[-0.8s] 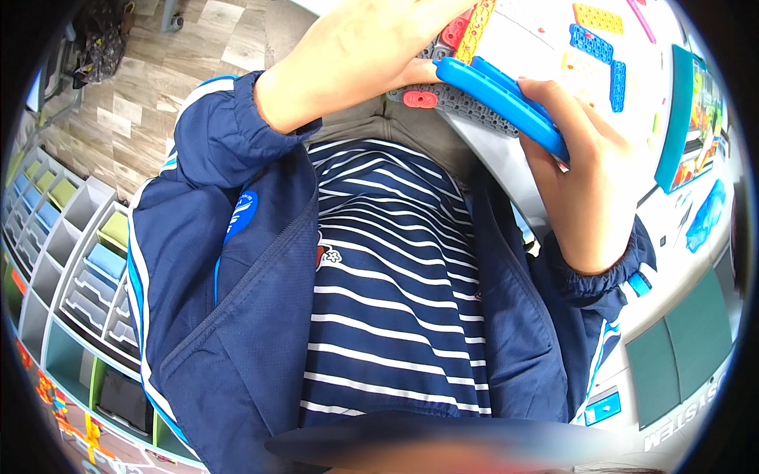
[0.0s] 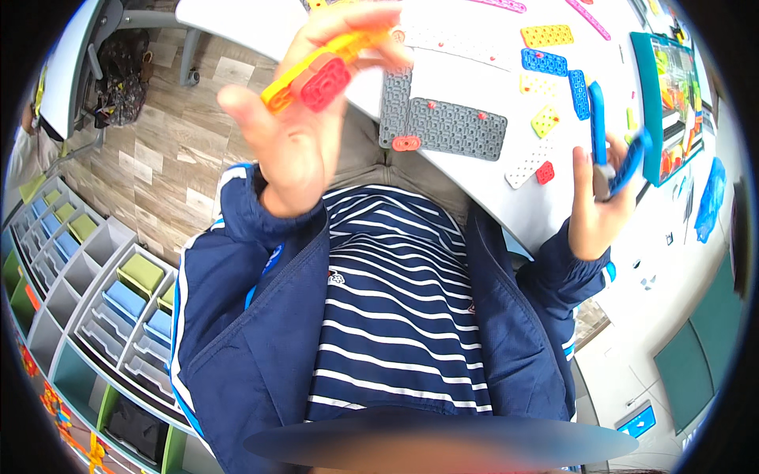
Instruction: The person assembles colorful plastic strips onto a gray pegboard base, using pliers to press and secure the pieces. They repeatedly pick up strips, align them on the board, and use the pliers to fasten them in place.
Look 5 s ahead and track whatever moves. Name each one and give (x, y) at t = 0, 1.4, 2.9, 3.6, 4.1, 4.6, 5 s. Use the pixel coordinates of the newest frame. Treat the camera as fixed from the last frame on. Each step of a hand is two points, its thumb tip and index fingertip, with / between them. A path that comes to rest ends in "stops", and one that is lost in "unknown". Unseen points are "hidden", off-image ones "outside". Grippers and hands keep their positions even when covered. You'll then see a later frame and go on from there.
blue pliers: (612, 154) (577, 107) (514, 156) (515, 141) (512, 148) (524, 127) (521, 115)
orange strip with red plate attached: (326, 62) (515, 54) (555, 117) stops
narrow gray perforated strip: (395, 104) (395, 104) (402, 66) (411, 48) (415, 45) (417, 50) (418, 53)
wide gray pegboard plate: (457, 128) (457, 128) (465, 104) (490, 77) (485, 58) (501, 57) (501, 57)
small red connector: (407, 143) hidden (411, 123) (450, 109) (458, 96) (459, 96) (477, 95)
left hand: (239, 99)/(394, 12) (532, 74)/(510, 53) (415, 128)/(415, 106) (449, 113)/(454, 100) (464, 101)/(459, 88) (462, 100)/(462, 81) (453, 104)/(457, 90)
right hand: (576, 143)/(598, 133) (564, 120)/(576, 116) (499, 174)/(512, 168) (499, 156)/(516, 153) (493, 150)/(507, 145) (503, 140)/(509, 135) (497, 131)/(505, 119)

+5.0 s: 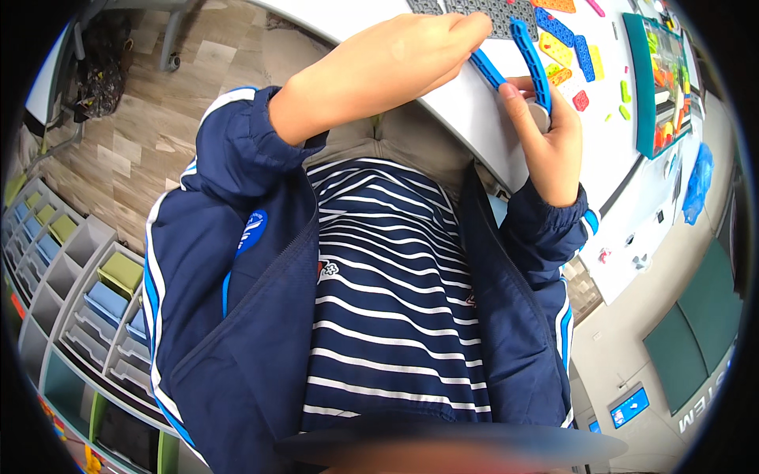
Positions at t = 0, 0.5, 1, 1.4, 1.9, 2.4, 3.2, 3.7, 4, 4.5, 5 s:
blue pliers: (525, 78) (597, 109) (555, 108) (547, 114) (531, 100) (528, 122) (499, 114) (547, 115) (523, 90) (531, 74) (606, 108)
narrow gray perforated strip: (425, 6) (425, 6) (425, 6) (440, 28) (518, 71) (538, 78) (537, 72) (539, 71) (552, 68) (517, 65) (517, 65)
wide white perforated plate: outside outside outside outside outside outside outside outside outside (464, 19) (464, 19)
small red connector: (486, 52) (505, 53) (522, 55) (522, 55) (522, 55) (522, 55) (522, 55) (522, 55) hidden hidden hidden
small red connector: outside outside outside outside (480, 57) (498, 74) (493, 64) hidden hidden hidden hidden
narrow white perforated strip: (556, 104) (556, 104) (543, 117) (578, 89) (578, 89) (578, 89) (578, 89) hidden hidden hidden hidden
left hand: (459, 63)/(463, 50) (511, 70)/(533, 53) outside (406, 7)/outside (470, 72)/(474, 51) (479, 86)/(495, 68) (481, 65)/(492, 56) (483, 71)/(497, 58) (483, 66)/(495, 51) (530, 0)/outside outside
right hand: (502, 92)/(508, 82) (582, 104)/(587, 101) (540, 119)/(550, 104) (542, 127)/(551, 109) (528, 109)/(542, 102) (521, 133)/(528, 130) (486, 126)/(504, 121) (533, 120)/(539, 126) (513, 102)/(525, 109) (517, 85)/(529, 85) (599, 129)/(581, 94)

